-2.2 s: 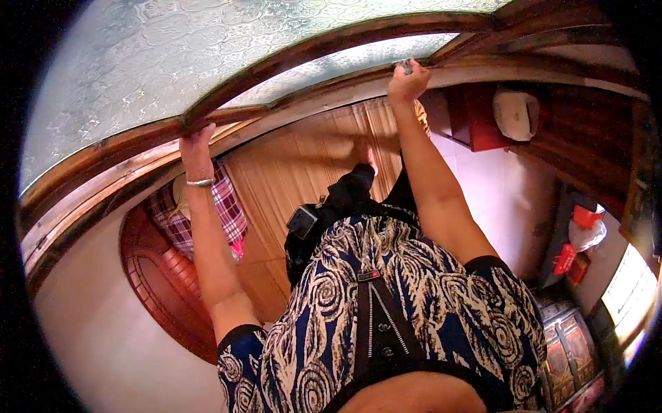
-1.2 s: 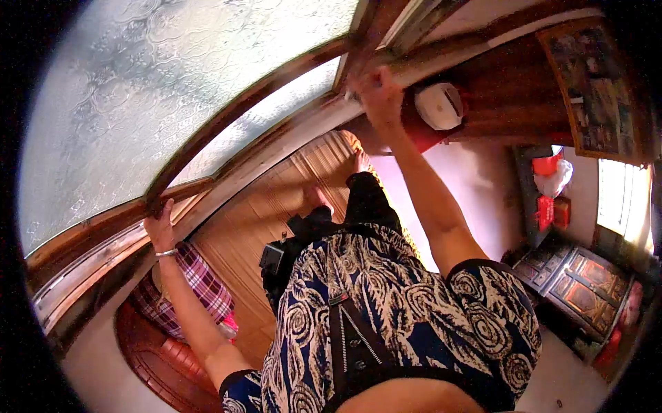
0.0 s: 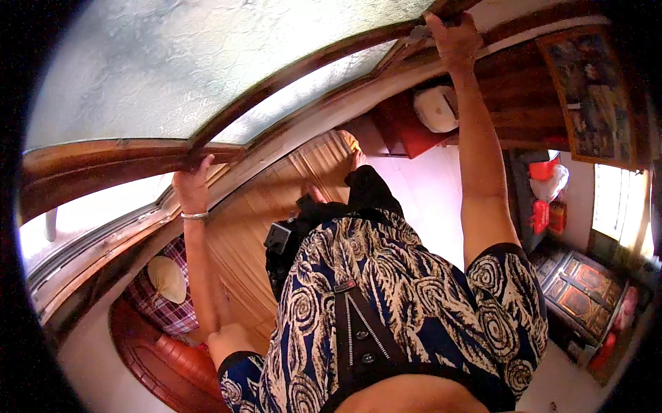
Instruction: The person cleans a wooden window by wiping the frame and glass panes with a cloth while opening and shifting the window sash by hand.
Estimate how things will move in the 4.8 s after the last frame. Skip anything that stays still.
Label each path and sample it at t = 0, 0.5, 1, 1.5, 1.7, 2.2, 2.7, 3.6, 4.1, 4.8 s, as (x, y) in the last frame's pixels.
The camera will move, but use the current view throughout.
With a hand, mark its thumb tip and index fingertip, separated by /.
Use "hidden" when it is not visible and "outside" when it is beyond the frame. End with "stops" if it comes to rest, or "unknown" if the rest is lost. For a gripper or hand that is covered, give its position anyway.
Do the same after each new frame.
grey cleaning cloth: (419, 34) (455, 29) (478, 18) hidden hidden hidden hidden hidden hidden (389, 114)
wooden window sash with glass panes: (217, 52) (266, 24) outside hidden hidden outside outside outside outside outside
left hand: (211, 155)/(200, 153) (245, 132)/(241, 126) (278, 97)/(272, 79) (343, 60)/(337, 52) (361, 53)/(354, 51) (406, 40)/(392, 33) (421, 37)/(410, 28) (407, 39)/(392, 19) (378, 50)/(365, 30) (289, 121)/(279, 114)
right hand: (431, 17)/(459, 13) (465, 13)/(478, 32) (494, 10)/(510, 13) (512, 5)/(519, 5) (526, 4)/(535, 3) (542, 10)/(549, 10) (547, 21)/(553, 20) (524, 26)/(530, 24) (478, 33)/(482, 29) (397, 107)/(394, 106)

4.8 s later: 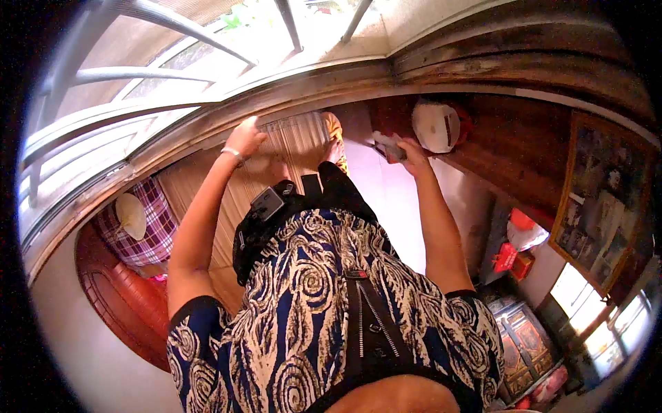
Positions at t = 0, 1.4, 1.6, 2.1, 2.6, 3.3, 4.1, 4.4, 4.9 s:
grey cleaning cloth: (388, 146) (379, 76) (336, 84) (290, 91) (420, 70) (296, 85) (347, 77) (281, 95) (345, 80)
left hand: (264, 135)/(256, 120) (256, 197)/(253, 193) (256, 203)/(253, 199) (259, 203)/(256, 197) (256, 209)/(255, 203) (253, 206)/(253, 200) (258, 206)/(254, 201) (246, 204)/(243, 197) (252, 202)/(249, 196)
right hand: (400, 141)/(397, 137) (381, 84)/(379, 75) (342, 91)/(340, 87) (295, 97)/(292, 94) (420, 74)/(421, 67) (310, 86)/(300, 81) (357, 87)/(357, 78) (292, 102)/(282, 94) (359, 90)/(352, 84)

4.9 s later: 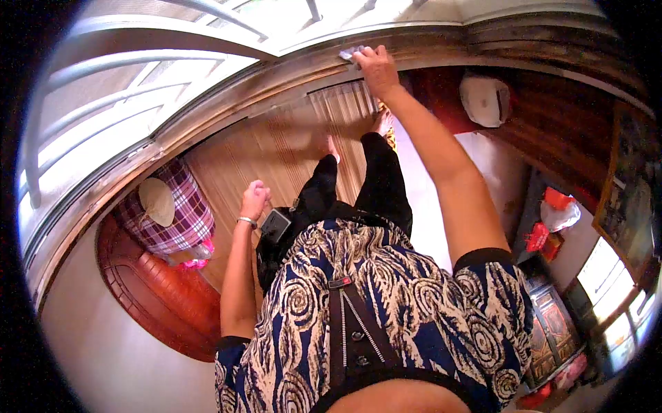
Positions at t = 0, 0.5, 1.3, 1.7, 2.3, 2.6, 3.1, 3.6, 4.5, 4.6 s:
grey cleaning cloth: (351, 55) (390, 50) (427, 56) (474, 69) (453, 50) (379, 57) (416, 37) (349, 45) (324, 49) (319, 49)
right hand: (368, 64)/(359, 58) (400, 57)/(393, 47) (429, 59)/(426, 52) (479, 72)/(485, 66) (454, 60)/(457, 48) (382, 68)/(381, 56) (419, 40)/(418, 32) (352, 54)/(353, 46) (326, 56)/(331, 48) (322, 57)/(325, 49)

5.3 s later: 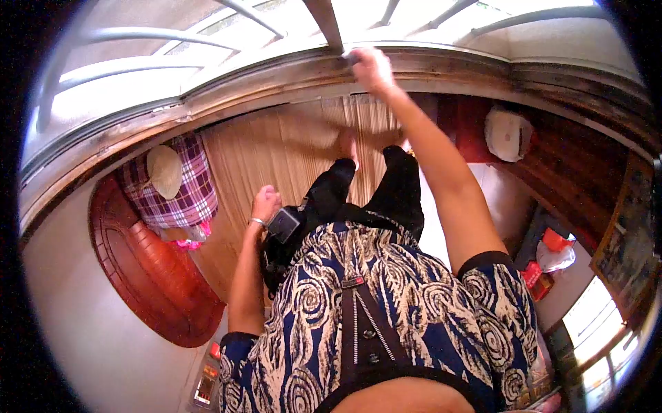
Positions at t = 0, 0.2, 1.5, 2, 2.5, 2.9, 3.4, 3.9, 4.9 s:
grey cleaning cloth: (352, 59) (317, 74) (480, 66) (383, 56) (437, 83) (444, 134) (442, 179) (440, 207) (406, 249)
left hand: (279, 193)/(275, 188) (276, 199)/(273, 195) (273, 190)/(271, 185) (272, 196)/(269, 192) (280, 175)/(276, 172) (289, 129)/(285, 126) (366, 111)/(364, 97) (382, 135)/(386, 125) (338, 102)/(339, 92)
right hand: (359, 63)/(351, 55) (327, 78)/(318, 71) (479, 67)/(482, 63) (393, 56)/(389, 50) (455, 86)/(445, 75) (460, 137)/(452, 129) (454, 180)/(447, 169) (452, 211)/(447, 197) (419, 251)/(415, 240)

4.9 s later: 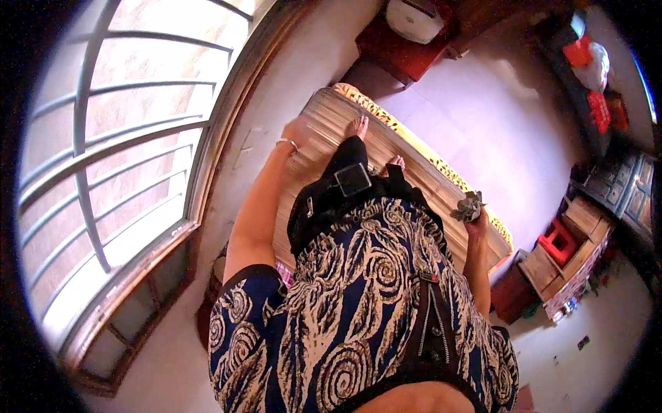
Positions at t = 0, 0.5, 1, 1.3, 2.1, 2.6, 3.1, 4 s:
grey cleaning cloth: (469, 206) (456, 215) (489, 207) (531, 185) (485, 182) (391, 65) (302, 23) hidden
left hand: (313, 132)/(306, 123) (288, 34)/(277, 32) (274, 74)/(261, 69) (277, 74)/(257, 71) (275, 116)/(260, 113) (250, 118)/(234, 121) (250, 107)/(240, 122) (242, 112)/(237, 121)
right hand: (482, 200)/(471, 193) (469, 216)/(462, 209) (508, 203)/(495, 193) (549, 175)/(534, 167) (489, 163)/(484, 169) (388, 74)/(392, 56) (308, 22)/(291, 9) (282, 18)/(284, 13)

